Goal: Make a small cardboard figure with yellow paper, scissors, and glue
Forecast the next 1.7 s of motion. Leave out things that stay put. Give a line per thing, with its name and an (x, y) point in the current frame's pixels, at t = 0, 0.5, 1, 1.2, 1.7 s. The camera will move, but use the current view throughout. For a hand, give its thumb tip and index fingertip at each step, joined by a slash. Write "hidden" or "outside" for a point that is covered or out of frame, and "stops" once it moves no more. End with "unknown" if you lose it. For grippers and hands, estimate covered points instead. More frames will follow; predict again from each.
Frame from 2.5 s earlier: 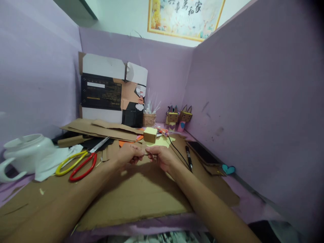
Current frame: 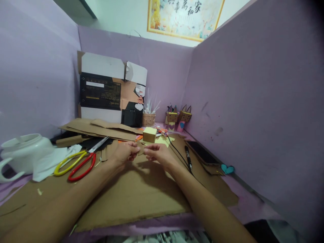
small brown cardboard cutout: (141, 148) (133, 141) (134, 139) (138, 141) (128, 137)
small cardboard box with yellow top: (149, 135) (148, 134) (142, 159) (142, 161) (145, 145)
left hand: (142, 149)/(137, 150) (133, 140)/(128, 141) (134, 139)/(131, 139) (139, 143)/(136, 144) (130, 134)/(126, 136)
right hand: (145, 150)/(145, 150) (146, 138)/(151, 125) (142, 169)/(140, 146) (144, 163)/(144, 138) (144, 150)/(146, 135)

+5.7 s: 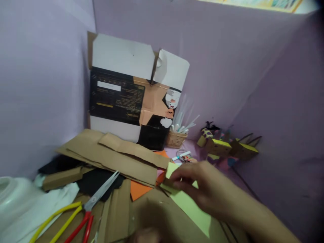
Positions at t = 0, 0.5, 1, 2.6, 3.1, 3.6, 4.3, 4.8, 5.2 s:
small brown cardboard cutout: hidden hidden hidden (171, 240) (171, 239) outside outside (168, 234) (166, 241)
scissors with red and yellow handles: (81, 213) (68, 240) outside hidden hidden hidden hidden hidden hidden
white marker with purple band: hidden hidden hidden hidden hidden hidden hidden (208, 184) outside
small white marker cap: hidden hidden hidden hidden hidden hidden hidden (198, 211) outside
right hand: (175, 182)/(169, 186) (102, 206)/(96, 201) outside unknown

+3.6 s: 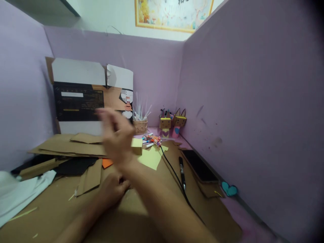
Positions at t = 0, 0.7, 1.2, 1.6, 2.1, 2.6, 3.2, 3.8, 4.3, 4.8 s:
small brown cardboard cutout: (130, 184) (130, 181) (124, 171) (122, 173) (123, 173) hidden hidden hidden (122, 181) (123, 172)
white marker with purple band: hidden hidden (144, 137) (137, 168) (139, 177) (134, 165) (144, 162) (145, 160) (146, 158) (142, 164)
small white marker cap: hidden hidden (135, 146) (135, 183) (142, 195) (124, 177) (125, 178) (127, 180) (104, 171) (85, 163)
left hand: (129, 178)/(128, 182) (126, 184)/(124, 185) (123, 171)/(118, 175) (121, 170)/(115, 174) (124, 175)/(118, 176) (129, 174)/(126, 181) (131, 175)/(134, 175) (131, 176)/(129, 189) (100, 163)/(98, 165) (125, 175)/(123, 180)
right hand: (107, 117)/(102, 111) (146, 146)/(145, 147) (150, 126)/(149, 127) (135, 148)/(135, 149) (122, 172)/(125, 167) (139, 145)/(138, 152) (146, 145)/(149, 158) unknown

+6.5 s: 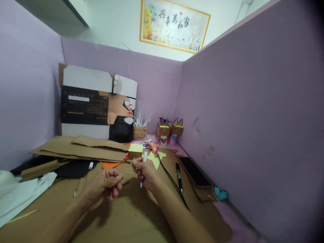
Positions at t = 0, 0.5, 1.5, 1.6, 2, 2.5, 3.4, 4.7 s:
small brown cardboard cutout: (129, 177) (129, 176) (129, 176) (129, 176) (129, 180) (130, 184) (132, 181) (131, 184)
white marker with purple band: (144, 168) (144, 170) (141, 172) (140, 172) (155, 164) (149, 180) (147, 184) (149, 181)
left hand: (124, 176)/(120, 180) (114, 164)/(116, 161) (131, 178)/(126, 185) (131, 178)/(127, 186) (130, 182)/(128, 188) (133, 190)/(133, 194) (132, 190)/(130, 196) (134, 189)/(129, 197)
right hand: (133, 162)/(137, 163) (135, 162)/(139, 161) (128, 168)/(131, 167) (126, 169)/(131, 168) (156, 149)/(148, 158) (139, 178)/(141, 179) (136, 183)/(139, 186) (139, 178)/(142, 180)

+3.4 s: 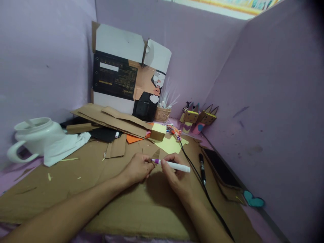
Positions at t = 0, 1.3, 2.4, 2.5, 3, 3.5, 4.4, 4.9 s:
white marker with purple band: (172, 165) (175, 162) (175, 161) (174, 162) (178, 159) (178, 159) (179, 158) (175, 161)
right hand: (162, 161)/(163, 164) (165, 157)/(166, 160) (165, 156)/(167, 159) (165, 156)/(166, 160) (169, 153)/(170, 155) (169, 153)/(169, 156) (170, 152)/(170, 154) (165, 156)/(166, 159)

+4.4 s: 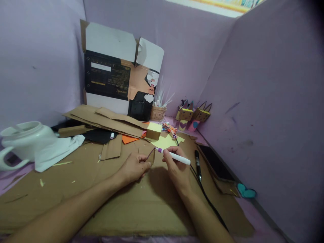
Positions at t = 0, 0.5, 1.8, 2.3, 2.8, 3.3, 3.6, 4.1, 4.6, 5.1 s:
white marker with purple band: (174, 156) (170, 159) (180, 153) (171, 156) (186, 150) (172, 158) stops
left hand: (151, 164)/(147, 169) (151, 164)/(148, 169) (151, 163)/(148, 168) (156, 164)/(156, 167) (155, 161)/(151, 168) (153, 162)/(155, 166) stops
right hand: (165, 150)/(165, 153) (160, 155)/(162, 158) (171, 147)/(170, 142) (158, 156)/(162, 149) (176, 145)/(173, 142) (162, 153)/(160, 156) (161, 154)/(159, 155) (159, 154)/(156, 157) stops

